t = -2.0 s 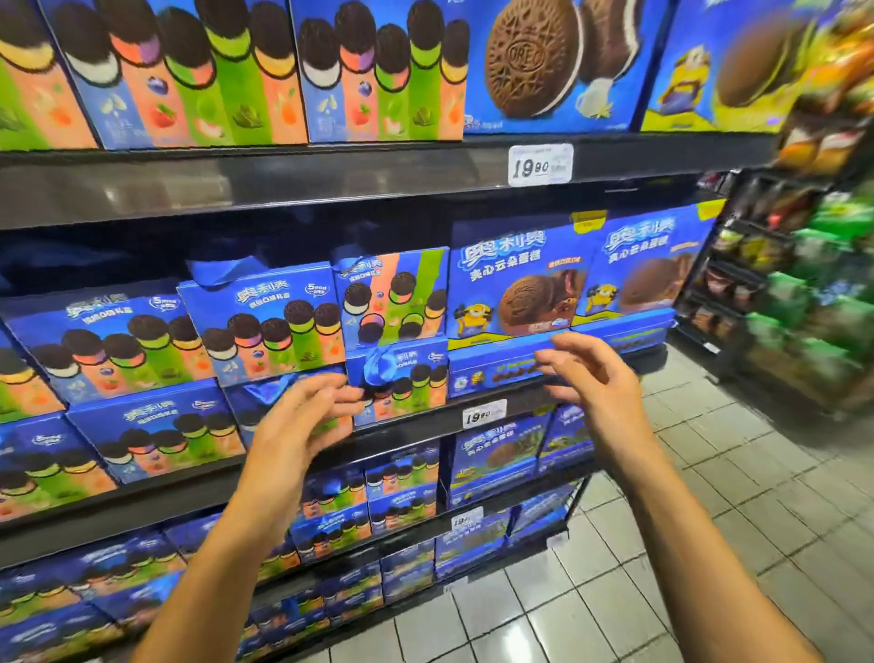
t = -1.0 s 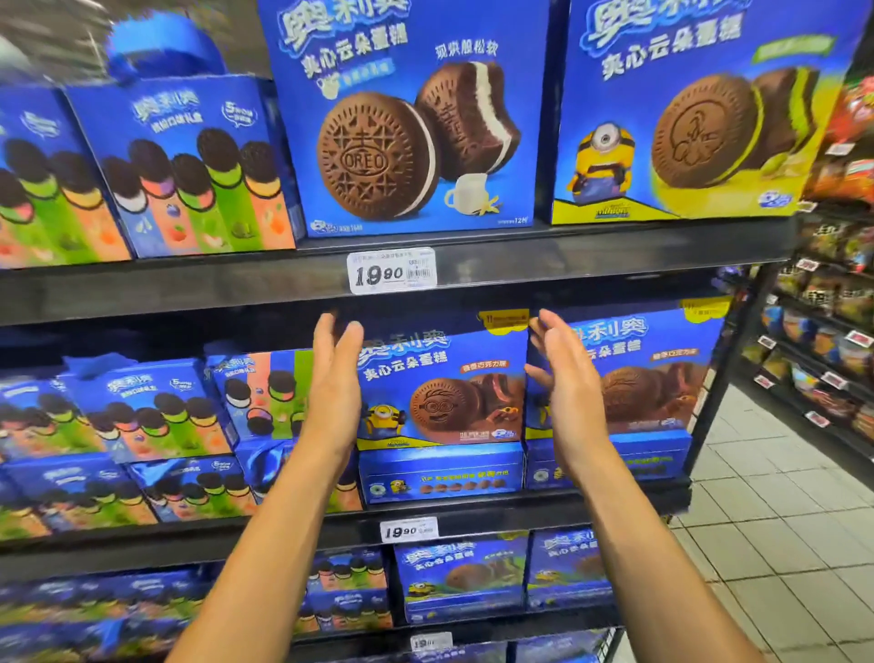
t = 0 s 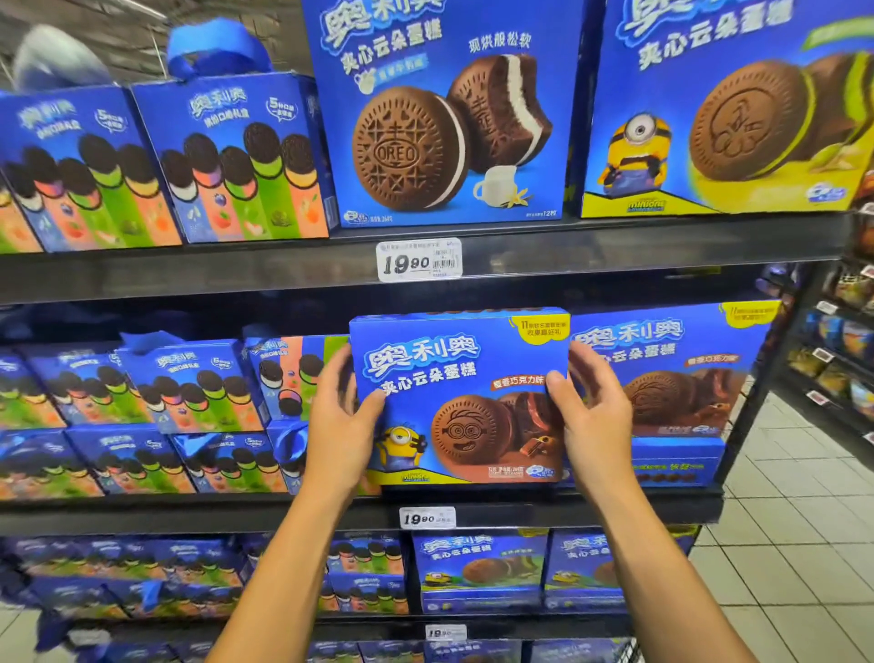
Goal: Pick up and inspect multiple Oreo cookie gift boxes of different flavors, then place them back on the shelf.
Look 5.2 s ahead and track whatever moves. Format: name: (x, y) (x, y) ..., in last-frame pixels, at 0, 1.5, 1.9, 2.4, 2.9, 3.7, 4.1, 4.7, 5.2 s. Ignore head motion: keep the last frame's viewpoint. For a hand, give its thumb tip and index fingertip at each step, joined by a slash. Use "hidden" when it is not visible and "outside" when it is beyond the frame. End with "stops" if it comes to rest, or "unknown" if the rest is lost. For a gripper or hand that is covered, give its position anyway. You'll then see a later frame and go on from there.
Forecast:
blue chocolate Oreo cake box with Minion: (462, 401) (309, 533) (300, 555) (338, 523) (339, 516) (275, 482) (287, 494) (298, 495) (313, 500)
left hand: (377, 397)/(352, 345) (126, 623)/(167, 548) (107, 647)/(155, 562) (160, 612)/(196, 537) (181, 601)/(230, 569) (117, 623)/(218, 536) unknown
right hand: (550, 375)/(565, 345) (294, 621)/(372, 523) (284, 621)/(342, 544) (349, 575)/(391, 515) (427, 568)/(424, 519) (250, 586)/(282, 491) (308, 582)/(365, 489) (316, 583)/(345, 486) (298, 441)/(278, 400)

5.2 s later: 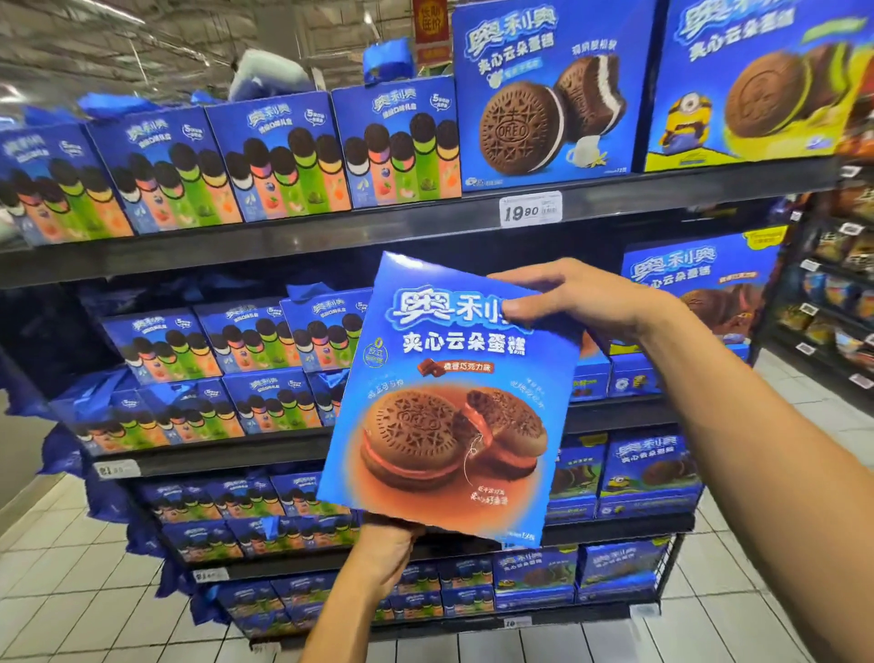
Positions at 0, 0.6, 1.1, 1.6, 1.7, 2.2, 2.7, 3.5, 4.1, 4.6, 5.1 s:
blue chocolate Oreo cake box with Minion: (452, 399) (457, 403) (460, 396) (457, 389) (455, 391) (449, 398) (520, 378) (519, 416) (521, 424) (511, 435) (501, 427)
left hand: (432, 519)/(440, 485) (431, 522)/(432, 485) (449, 519)/(448, 477) (437, 502)/(441, 455) (425, 498)/(423, 446) (436, 434)/(432, 399) (441, 398)/(434, 367) (423, 433)/(415, 412) (422, 437)/(419, 413) (401, 447)/(413, 433) (383, 417)/(406, 424)
right hand: (506, 312)/(479, 294) (510, 317)/(485, 298) (523, 310)/(497, 302) (527, 314)/(506, 315) (528, 320)/(508, 320) (490, 415)/(501, 350) (615, 393)/(567, 389) (613, 424)/(594, 415) (636, 428)/(610, 408) (610, 419)/(580, 420) (595, 399)/(573, 407)

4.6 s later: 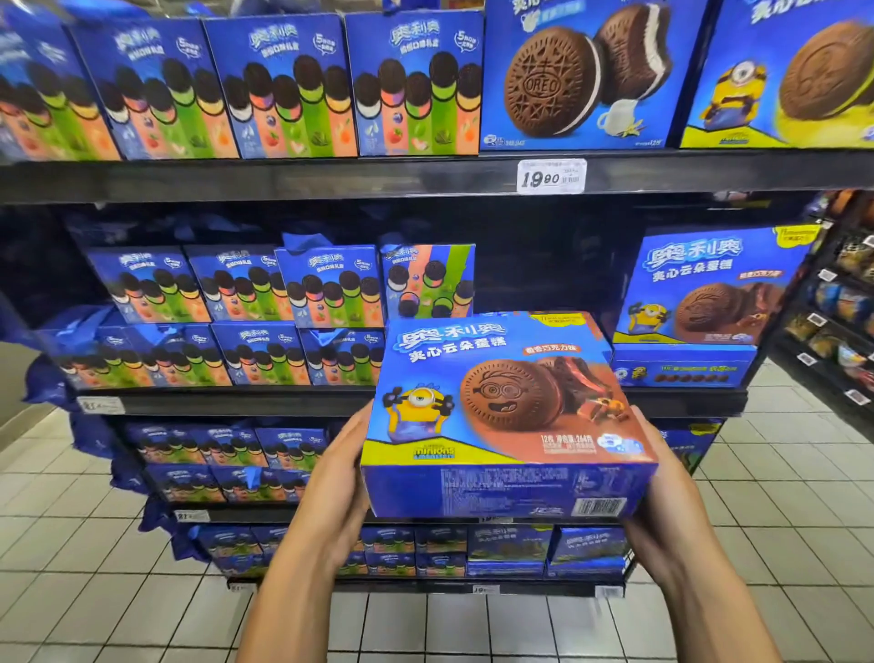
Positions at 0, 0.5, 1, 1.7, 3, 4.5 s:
blue chocolate Oreo cake box with Minion: (503, 413) (494, 403) (491, 387) (485, 329) (489, 308) (503, 311)
left hand: (387, 413)/(402, 400) (371, 380)/(395, 390) (367, 392)/(387, 369) (374, 402)/(357, 340) (377, 353)/(362, 281) (472, 333)/(455, 239)
right hand: (609, 407)/(576, 404) (595, 385)/(571, 390) (604, 392)/(581, 376) (576, 416)/(575, 341) (564, 355)/(572, 311) (560, 324)/(540, 329)

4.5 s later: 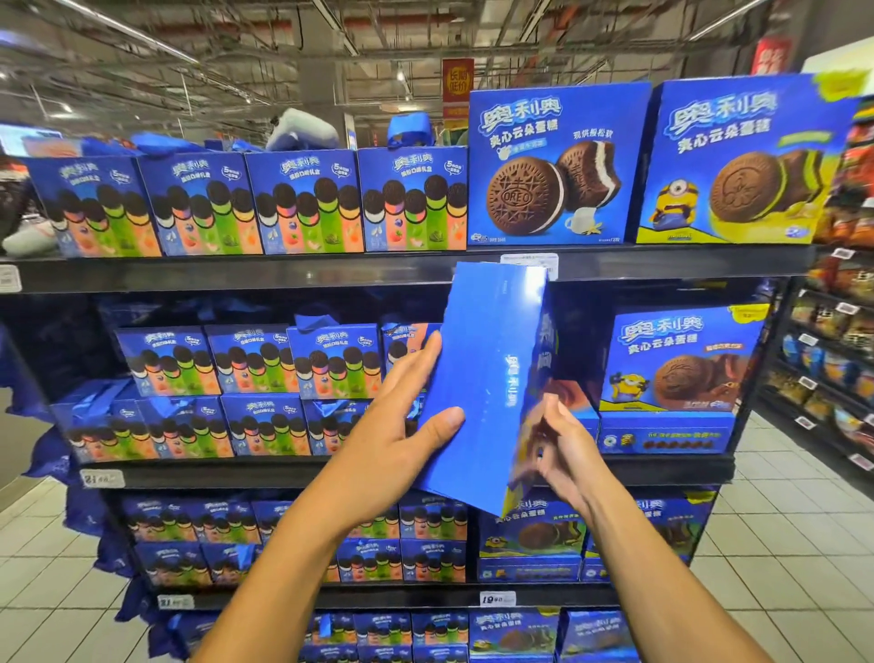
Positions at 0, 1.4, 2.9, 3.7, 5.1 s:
blue chocolate Oreo cake box with Minion: (489, 387) (393, 415) (436, 391) (512, 386) (546, 358)
left hand: (459, 410)/(443, 331) (376, 428)/(399, 429) (341, 381)/(327, 364) (433, 403)/(421, 379) (481, 381)/(466, 360)
right hand: (543, 396)/(526, 400) (402, 460)/(430, 364) (534, 427)/(536, 391) (586, 406)/(572, 400) (598, 373)/(606, 359)

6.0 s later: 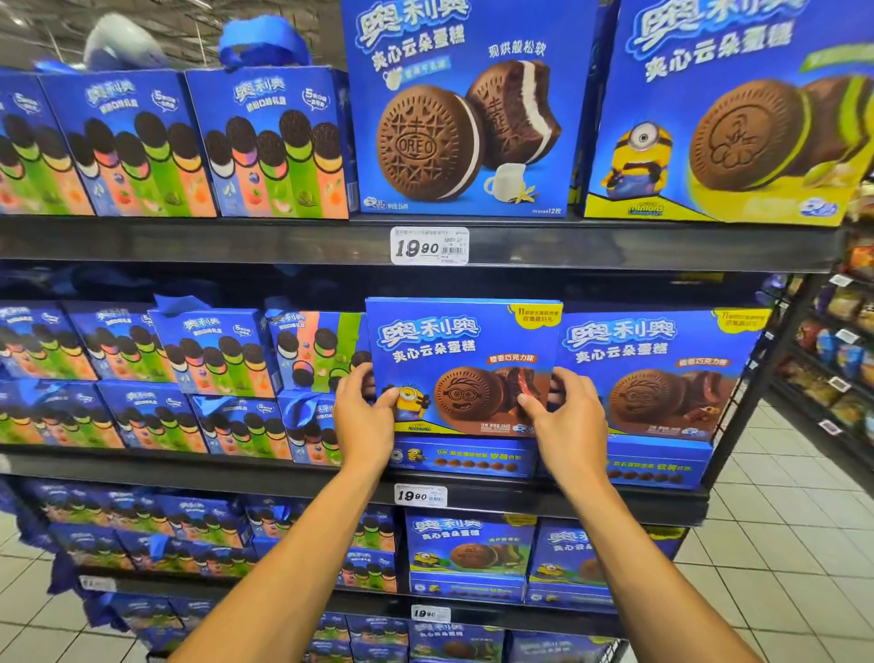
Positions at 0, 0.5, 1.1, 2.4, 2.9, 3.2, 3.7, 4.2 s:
blue vanilla milk Oreo cake box: (467, 104) (467, 104) (467, 104) (464, 112) (470, 107) (472, 55) outside outside
left hand: (391, 388)/(372, 365) (398, 381)/(372, 363) (385, 373)/(368, 359) outside/(351, 8) outside outside outside outside
right hand: (523, 394)/(551, 370) (526, 390)/(548, 377) (540, 380)/(558, 367) (559, 152)/(590, 97) (541, 124)/(595, 90) (572, 81)/(609, 31) outside outside

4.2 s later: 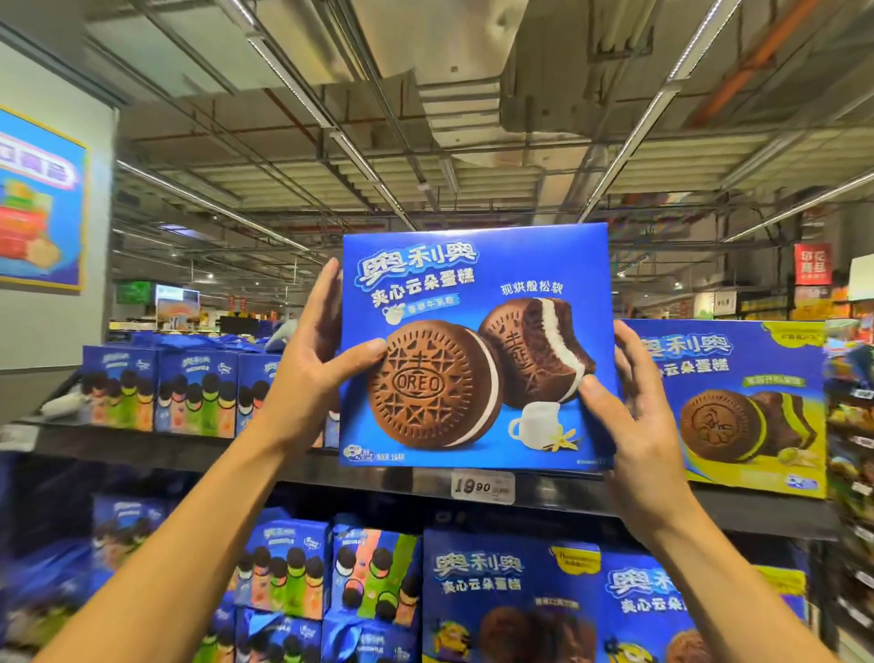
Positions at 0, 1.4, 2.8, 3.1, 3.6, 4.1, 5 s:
blue vanilla milk Oreo cake box: (477, 349) (190, 655) outside outside outside outside hidden
left hand: (382, 353)/(350, 270) outside/(60, 574) outside outside outside outside unknown
right hand: (581, 386)/(605, 325) outside/(266, 647) outside outside outside outside unknown

